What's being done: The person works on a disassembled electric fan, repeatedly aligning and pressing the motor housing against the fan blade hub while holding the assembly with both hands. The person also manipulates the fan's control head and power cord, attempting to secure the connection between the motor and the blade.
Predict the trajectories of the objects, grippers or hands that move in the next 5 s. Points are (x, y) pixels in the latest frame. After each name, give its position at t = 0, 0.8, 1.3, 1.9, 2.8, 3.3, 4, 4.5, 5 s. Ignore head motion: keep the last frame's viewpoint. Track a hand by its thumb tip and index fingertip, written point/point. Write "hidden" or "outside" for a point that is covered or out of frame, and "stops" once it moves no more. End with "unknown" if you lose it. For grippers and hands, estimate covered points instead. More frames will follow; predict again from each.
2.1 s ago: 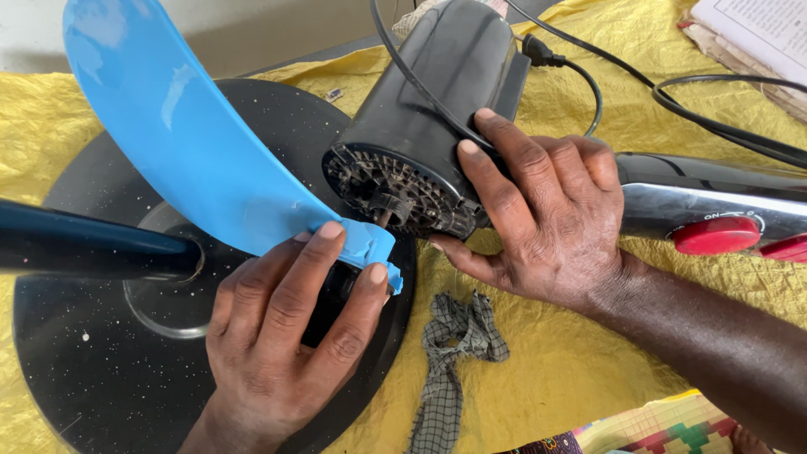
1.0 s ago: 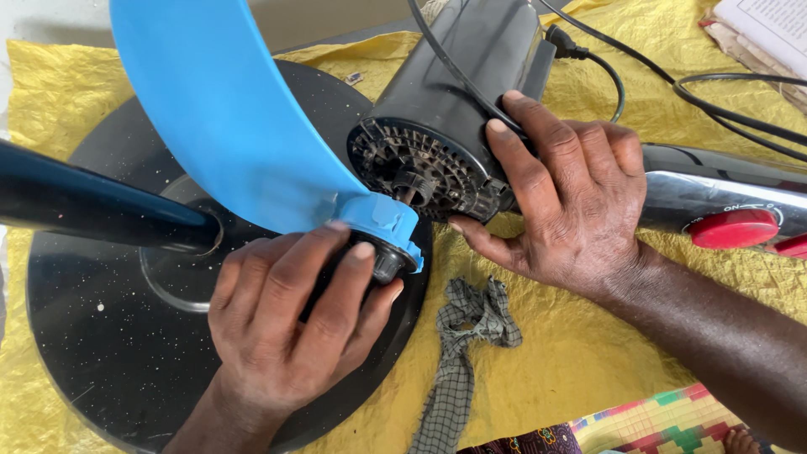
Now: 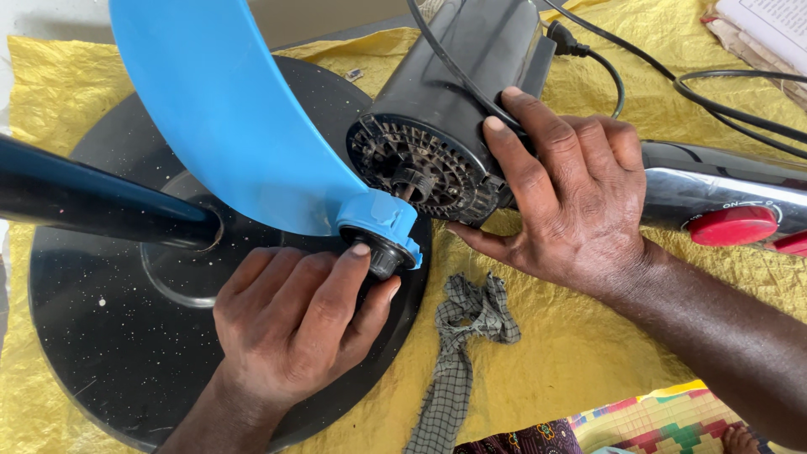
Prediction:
blue fan blade with hub: (237, 132) (239, 132) (237, 134) (235, 138) (238, 134) (245, 130) (243, 133) (249, 149) (252, 147)
grey checked rag: (462, 338) (462, 338) (462, 338) (462, 338) (462, 338) (462, 338) (462, 338) (462, 338) (444, 367)
left hand: (393, 288)/(362, 249) (392, 279)/(363, 240) (392, 280)/(363, 238) (393, 281)/(360, 239) (388, 275)/(365, 239) (393, 282)/(355, 252) (364, 252)/(321, 229) (352, 252)/(321, 243) (353, 246)/(321, 250)
right hand: (458, 224)/(495, 121) (457, 221)/(497, 121) (460, 223)/(500, 118) (463, 224)/(499, 121) (459, 225)/(501, 121) (461, 225)/(496, 124) (464, 226)/(509, 122) (486, 278)/(554, 203) (447, 395)/(445, 378)

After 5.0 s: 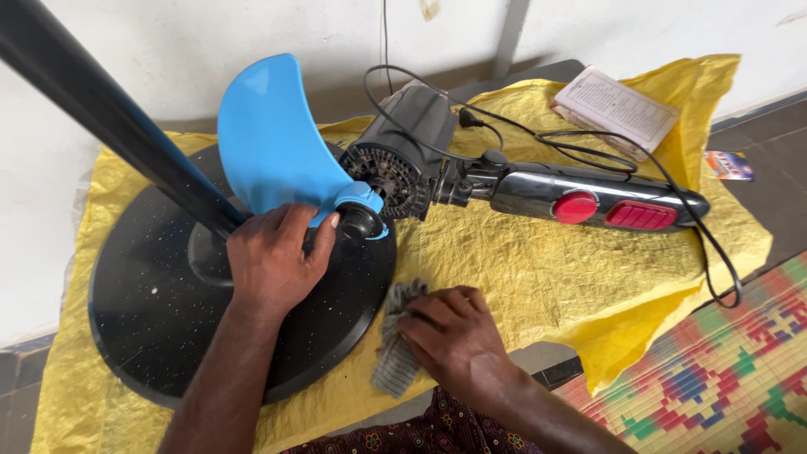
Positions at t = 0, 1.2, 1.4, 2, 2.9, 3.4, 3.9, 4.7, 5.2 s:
grey checked rag: (401, 334) (404, 238) (412, 276) (405, 276) stops
black power cord with plug: (538, 136) (538, 136) (538, 136) (517, 142) (595, 74) (553, 72) (570, 97) (578, 111) (606, 150)
right hand: (401, 340)/(398, 322) (412, 257)/(404, 255) (407, 288)/(405, 263) (456, 163)/(453, 157) (610, 56)/(613, 41) (534, 88)/(571, 44) (538, 125)/(539, 110) (504, 146)/(516, 131) (503, 153)/(515, 131)

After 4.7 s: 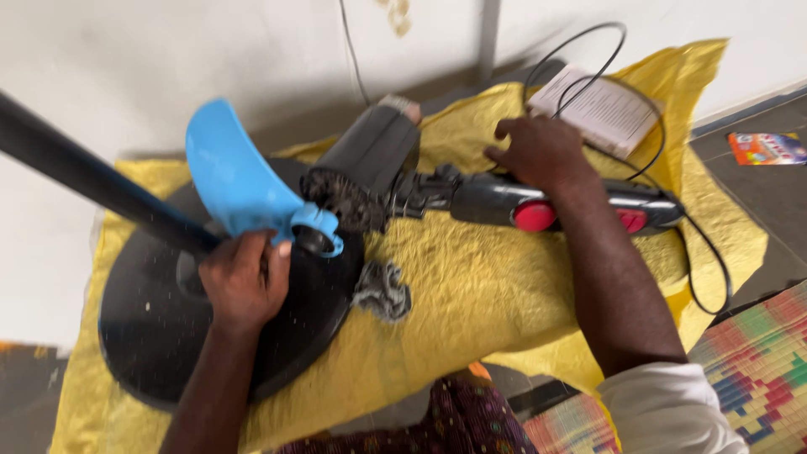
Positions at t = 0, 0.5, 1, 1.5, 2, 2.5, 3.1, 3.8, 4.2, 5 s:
grey checked rag: (382, 290) (382, 290) (382, 290) (382, 290) (382, 290) (374, 270) (382, 269) stops
black power cord with plug: (557, 116) (588, 156) stops
left hand: (287, 238)/(275, 236) (289, 238)/(276, 245) (290, 243)/(279, 244) (369, 322)/(354, 308) (437, 334)/(434, 316) (440, 311)/(426, 301) (421, 257)/(403, 216) (402, 239)/(387, 205) stops
right hand: (484, 156)/(499, 139) (484, 163)/(497, 139) (486, 161)/(492, 137) (482, 163)/(493, 142) (489, 160)/(499, 137) (486, 156)/(495, 132) (485, 156)/(495, 133) (449, 198)/(458, 174) (443, 199)/(443, 169) (439, 201)/(455, 178)

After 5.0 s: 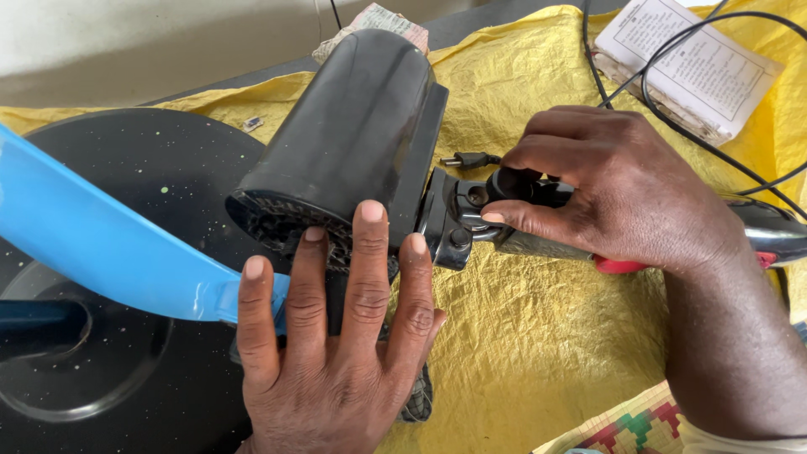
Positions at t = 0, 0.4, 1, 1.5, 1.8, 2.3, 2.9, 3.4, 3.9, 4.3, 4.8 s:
left hand: (432, 305)/(405, 247) (428, 302)/(406, 246) (426, 305)/(410, 241) (427, 308)/(409, 246) (427, 305)/(412, 243) (428, 302)/(406, 246) (427, 304)/(410, 243) (419, 291)/(373, 215) (395, 275)/(345, 205) stops
right hand: (491, 226)/(516, 182) (497, 224)/(496, 176) (509, 216)/(486, 164) (506, 222)/(482, 181) (494, 215)/(489, 165) (501, 224)/(479, 175) (510, 215)/(482, 179) (513, 222)/(489, 182) (496, 205)/(515, 163) (502, 209)/(495, 171) (513, 196)/(502, 165)

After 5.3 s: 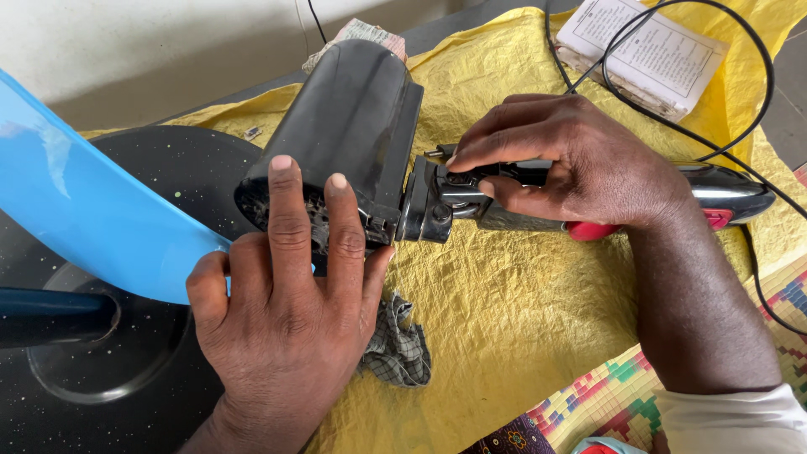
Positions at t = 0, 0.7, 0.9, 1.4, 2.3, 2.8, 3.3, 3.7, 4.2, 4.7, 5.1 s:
black knob screw: (482, 170) (481, 162) (481, 163) (478, 164) (480, 163) (481, 160) (481, 154) (495, 137) (491, 159) (491, 183) (494, 162)
right hand: (481, 191)/(455, 167) (475, 192)/(465, 146) (484, 190)/(461, 154) (482, 190)/(457, 157) (478, 195)/(457, 154) (483, 187)/(459, 155) (482, 177)/(460, 143) (494, 158)/(472, 122) (490, 188)/(476, 143) (494, 215)/(483, 174) (495, 191)/(489, 142)

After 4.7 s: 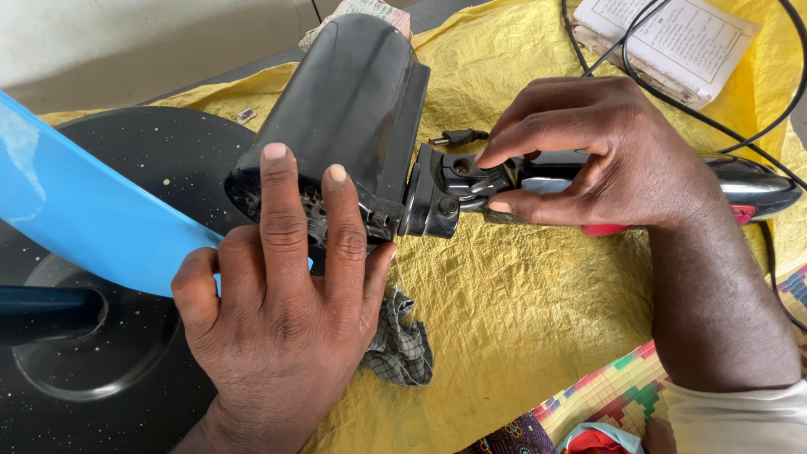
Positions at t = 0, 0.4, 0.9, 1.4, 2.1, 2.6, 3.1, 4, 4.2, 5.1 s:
black knob screw: (499, 178) (504, 156) (502, 163) (503, 184) (491, 195) (488, 203) (504, 199) (498, 140) (500, 141) (393, 257)
left hand: (381, 254)/(327, 181) (382, 252)/(325, 180) (380, 250)/(325, 177) (381, 251)/(324, 174) (382, 247)/(324, 174) (382, 252)/(327, 178) (383, 247)/(326, 176) (384, 248)/(329, 174) (386, 248)/(328, 175) (384, 268)/(313, 203)
right hand: (502, 212)/(491, 168) (504, 187)/(500, 134) (499, 191)/(489, 147) (500, 226)/(490, 173) (491, 229)/(475, 183) (496, 231)/(481, 188) (489, 230)/(482, 198) (488, 154)/(487, 122) (489, 162)/(482, 129) (371, 298)/(404, 224)

